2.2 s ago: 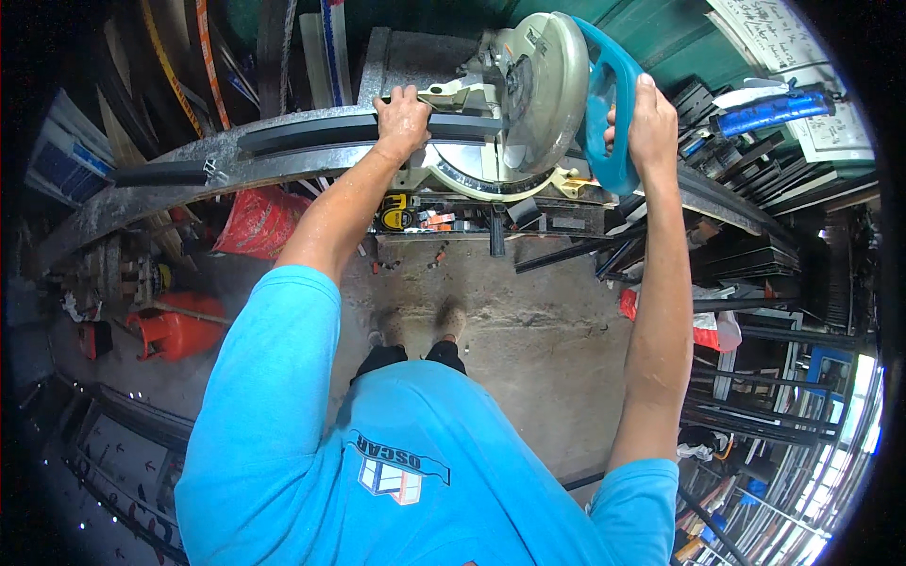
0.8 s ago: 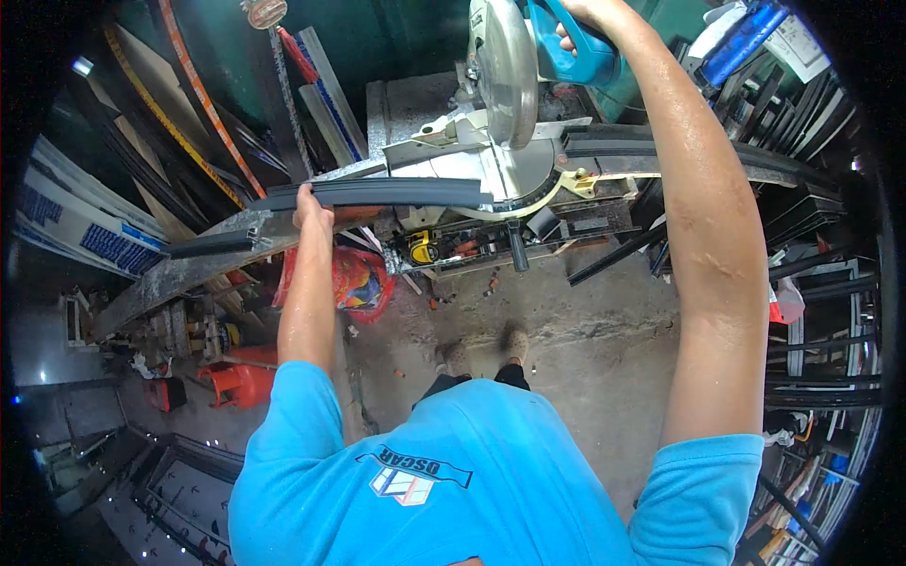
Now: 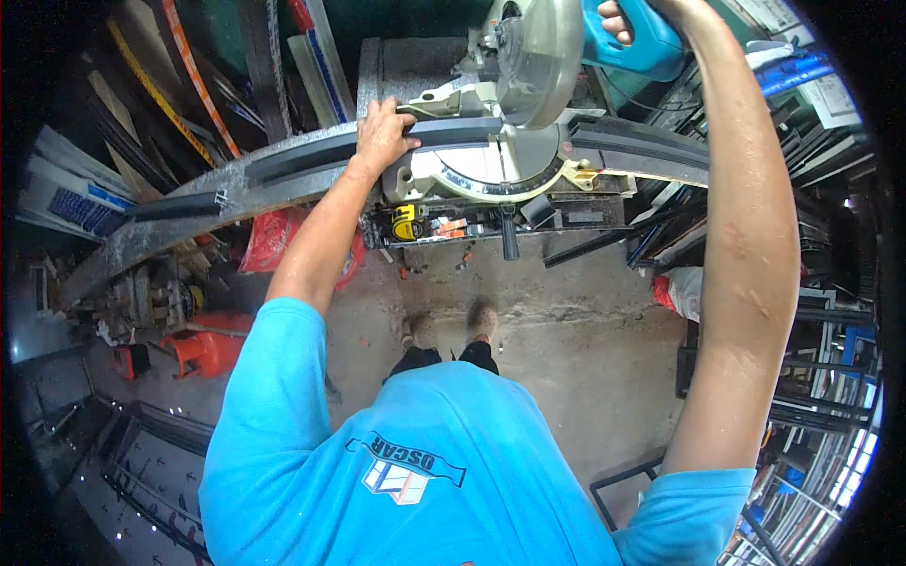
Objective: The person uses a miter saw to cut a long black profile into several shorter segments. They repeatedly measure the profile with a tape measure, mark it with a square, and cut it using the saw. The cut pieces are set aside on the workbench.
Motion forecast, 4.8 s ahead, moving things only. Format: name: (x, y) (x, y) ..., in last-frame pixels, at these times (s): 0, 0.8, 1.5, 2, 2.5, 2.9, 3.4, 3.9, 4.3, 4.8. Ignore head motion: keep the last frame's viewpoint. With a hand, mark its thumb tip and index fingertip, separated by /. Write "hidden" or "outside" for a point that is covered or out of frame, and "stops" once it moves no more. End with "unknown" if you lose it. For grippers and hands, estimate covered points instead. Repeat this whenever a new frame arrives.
black aluminum profile: (361, 141) (364, 142) (365, 140) (366, 141) (366, 141) (366, 141) (366, 141) (366, 142) (362, 143) (369, 182)
miter saw with teal handle: (541, 59) (553, 70) (553, 83) (552, 86) (551, 88) (550, 89) (548, 90) (546, 92) (544, 78) (543, 70)
left hand: (415, 145)/(415, 122) (419, 141)/(421, 121) (420, 140)/(423, 118) (420, 140)/(423, 118) (420, 140)/(423, 118) (419, 141)/(422, 119) (419, 142)/(421, 120) (420, 141)/(421, 120) (417, 143)/(417, 124) (385, 197)/(391, 171)
right hand: outside (641, 7)/(622, 48) (648, 44)/(621, 74) (648, 51)/(619, 78) (646, 52)/(619, 79) (647, 54)/(620, 81) (645, 64)/(617, 88) (643, 65)/(615, 85) (640, 28)/(615, 54) (644, 21)/(656, 14)

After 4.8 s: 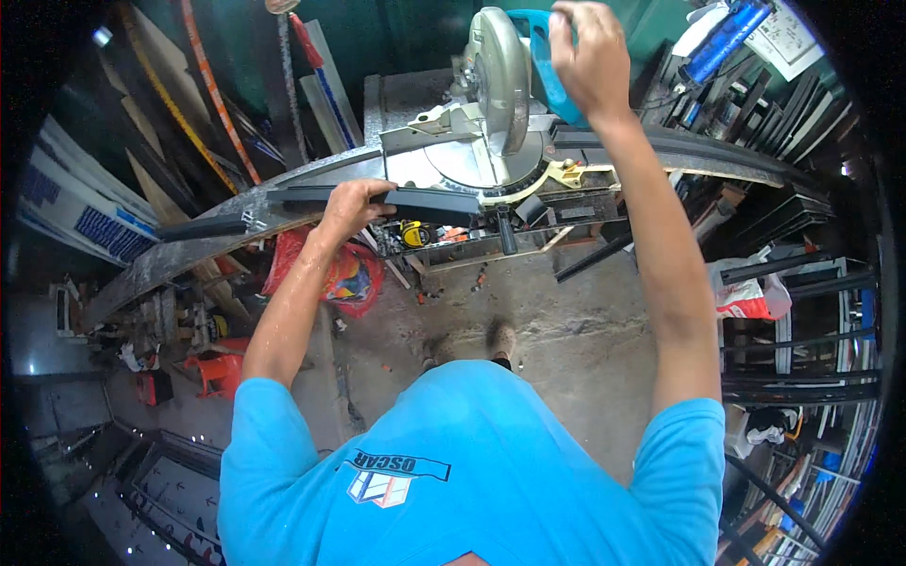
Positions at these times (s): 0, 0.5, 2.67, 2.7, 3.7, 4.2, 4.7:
black aluminum profile: (374, 198) (417, 250) (332, 354) (330, 355) (330, 349) (258, 370) (307, 312)
miter saw with teal handle: (503, 82) (487, 50) stops
yellow and black tape measure: (413, 233) (413, 233) (413, 233) (413, 233) (413, 233) (426, 225) (427, 218)
left hand: (389, 211)/(392, 187) (415, 260)/(422, 229) (275, 374)/(284, 362) (276, 375)/(284, 364) (256, 386)/(272, 366) (266, 364)/(254, 353) (333, 319)/(314, 300)
right hand: (549, 16)/(563, 9) (515, 253)/(513, 244) (404, 340)/(380, 326) (402, 341)/(377, 331) (413, 252)/(420, 256) (428, 230)/(439, 205) (439, 216)/(430, 204)

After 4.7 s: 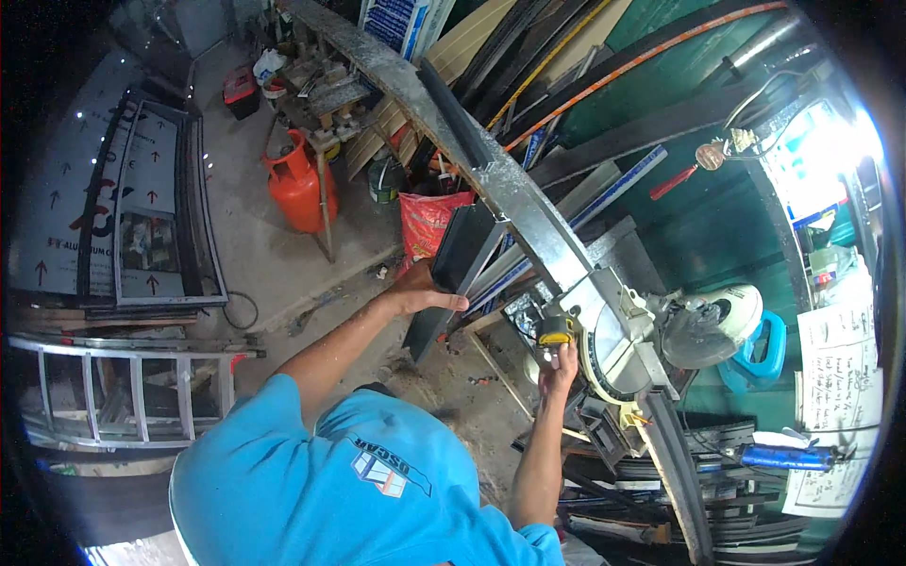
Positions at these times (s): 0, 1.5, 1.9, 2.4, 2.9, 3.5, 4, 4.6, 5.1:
black aluminum profile: (453, 273) (499, 282) (509, 294) (487, 282) (412, 244) (408, 249) (403, 248) (399, 237) (423, 249)
yellow and black tape measure: (555, 333) (535, 406) (527, 410) (529, 411) (544, 433) (542, 431) (541, 429) (542, 420) (544, 365)
left hand: (466, 307)/(461, 272) (510, 263)/(503, 256) (523, 273)/(518, 273) (492, 230)/(502, 239) (373, 144)/(417, 151) (368, 153)/(407, 163) (367, 155)/(399, 165) (371, 150)/(402, 166) (436, 227)/(420, 226)
right hand: (564, 344)/(565, 329) (512, 391)/(529, 371) (506, 392)/(520, 372) (500, 398)/(517, 377) (514, 429)/(531, 401) (510, 425)/(528, 400) (510, 425)/(525, 399) (508, 416)/(530, 383) (521, 366)/(547, 354)

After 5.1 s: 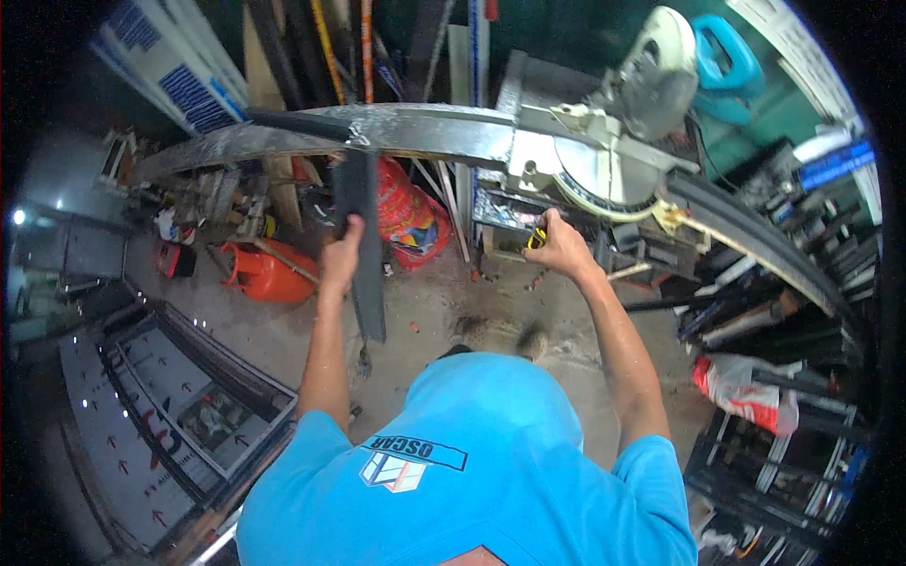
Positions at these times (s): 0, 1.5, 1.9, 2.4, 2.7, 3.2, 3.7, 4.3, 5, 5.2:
black aluminum profile: (364, 238) (481, 147) (492, 138) stops
miter saw with teal handle: (658, 75) (658, 75) (658, 75) (661, 85) (661, 89) (656, 118) (655, 124) stops
yellow and black tape measure: (538, 239) (526, 207) stops
left hand: (353, 214)/(349, 223) (515, 163)/(547, 154) (518, 148)/(534, 137) (532, 145)/(537, 131) stops
right hand: (528, 253)/(542, 224) (592, 164)/(578, 176) (760, 70)/(755, 67) outside/(703, 15) (718, 12)/(715, 44) (740, 101)/(715, 126) (739, 116)/(712, 137) (737, 117)/(711, 142) stops

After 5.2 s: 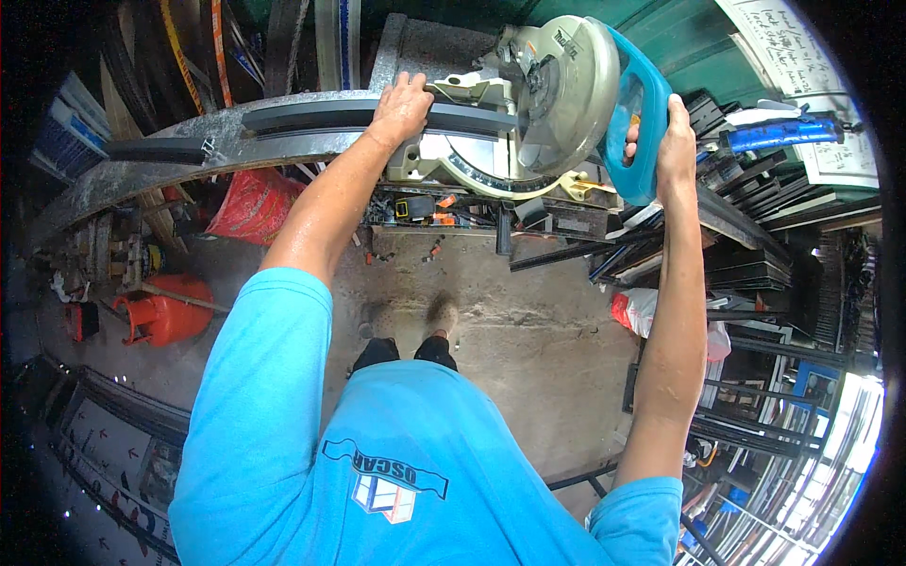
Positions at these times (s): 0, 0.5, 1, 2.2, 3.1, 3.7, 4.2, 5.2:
black aluminum profile: (368, 115) (369, 115) (370, 115) (368, 115) (344, 118) (335, 116) (335, 108) (380, 83)
left hand: (419, 122)/(423, 104) (417, 118)/(422, 104) (417, 111)/(423, 106) (418, 121)/(424, 103) (371, 127)/(373, 106) (364, 128)/(372, 106) (361, 119)/(371, 97) (383, 86)/(390, 66)
right hand: (675, 98)/(635, 120) (676, 99)/(635, 120) (670, 106)/(636, 126) (670, 99)/(634, 116) (667, 65)/(630, 88) (666, 63)/(629, 91) (668, 63)/(630, 93) (669, 66)/(630, 101)

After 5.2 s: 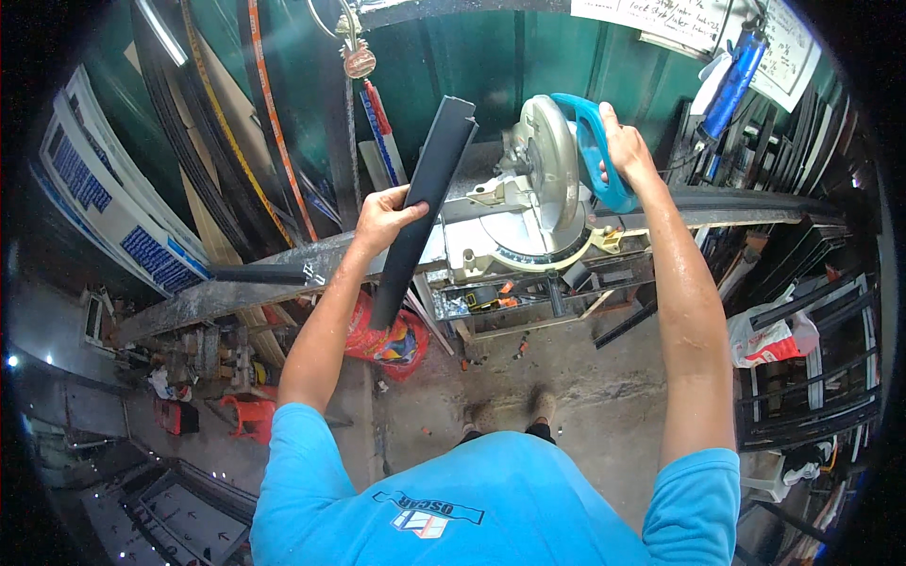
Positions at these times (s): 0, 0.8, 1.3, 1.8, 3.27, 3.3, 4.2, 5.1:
black aluminum profile: (423, 205) (393, 250) (388, 250) (413, 237) (429, 233) stops
left hand: (425, 206)/(426, 191) (331, 212)/(336, 214) (325, 217)/(330, 220) (363, 226)/(363, 228) (474, 230)/(471, 213) stops
right hand: (606, 103)/(602, 148) (600, 72)/(595, 104) (593, 61)/(591, 92) (595, 65)/(602, 94) (615, 96)/(608, 134) (616, 98)/(608, 136) (623, 118)/(611, 157) (624, 120)/(611, 159)

